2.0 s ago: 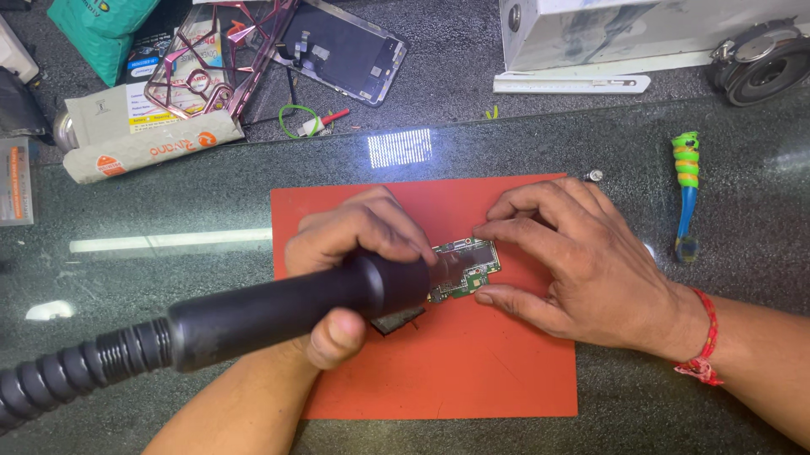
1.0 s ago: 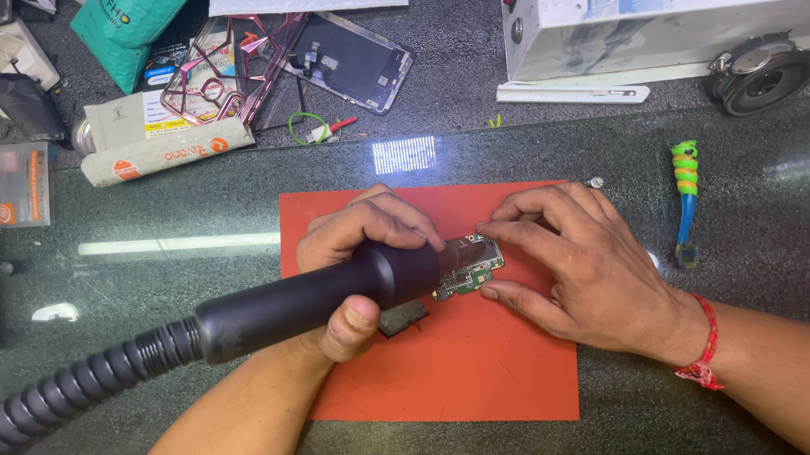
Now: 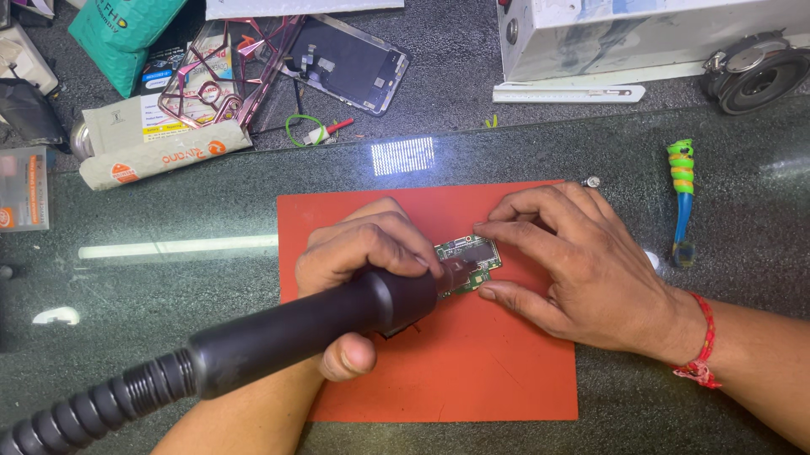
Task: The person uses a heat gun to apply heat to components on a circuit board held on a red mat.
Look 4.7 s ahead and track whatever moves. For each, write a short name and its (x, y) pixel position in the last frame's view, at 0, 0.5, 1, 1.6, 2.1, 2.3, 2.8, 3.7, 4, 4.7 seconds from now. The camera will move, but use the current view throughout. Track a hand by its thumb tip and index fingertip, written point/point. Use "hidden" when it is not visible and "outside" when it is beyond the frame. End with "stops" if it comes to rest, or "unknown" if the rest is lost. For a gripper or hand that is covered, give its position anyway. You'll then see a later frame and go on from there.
black heat gun with ribbed hose: (316, 327) (315, 317) (317, 312) (320, 312) (317, 306) (321, 302) (342, 322) (331, 315) (329, 323) (323, 302)
left hand: (366, 354)/(413, 269) (365, 337)/(412, 261) (370, 335)/(411, 254) (372, 334)/(412, 257) (369, 325)/(411, 256) (376, 319)/(412, 251) (401, 359)/(431, 267) (384, 340)/(420, 259) (384, 342)/(417, 258) (376, 328)/(414, 251)

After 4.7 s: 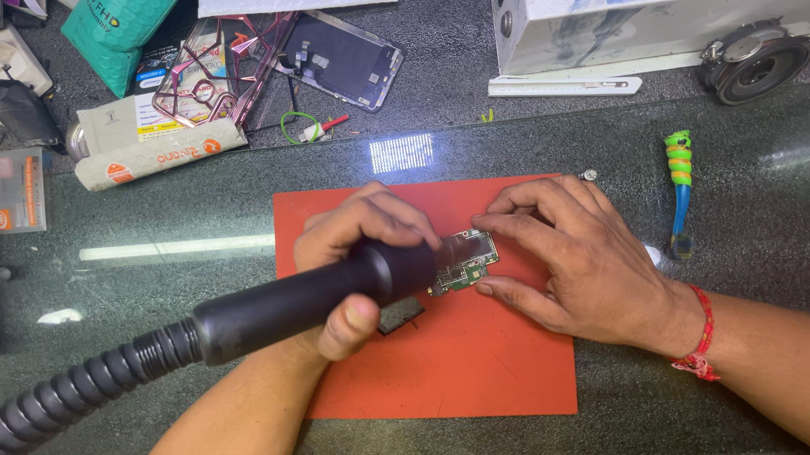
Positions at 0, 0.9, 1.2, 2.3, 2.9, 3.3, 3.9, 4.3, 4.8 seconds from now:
left hand: (372, 325)/(410, 248) (382, 328)/(414, 248) (379, 323)/(411, 243) (363, 319)/(406, 245) (363, 321)/(411, 252) (370, 314)/(412, 243) (370, 313)/(408, 242) (358, 314)/(401, 248) (361, 313)/(400, 251)

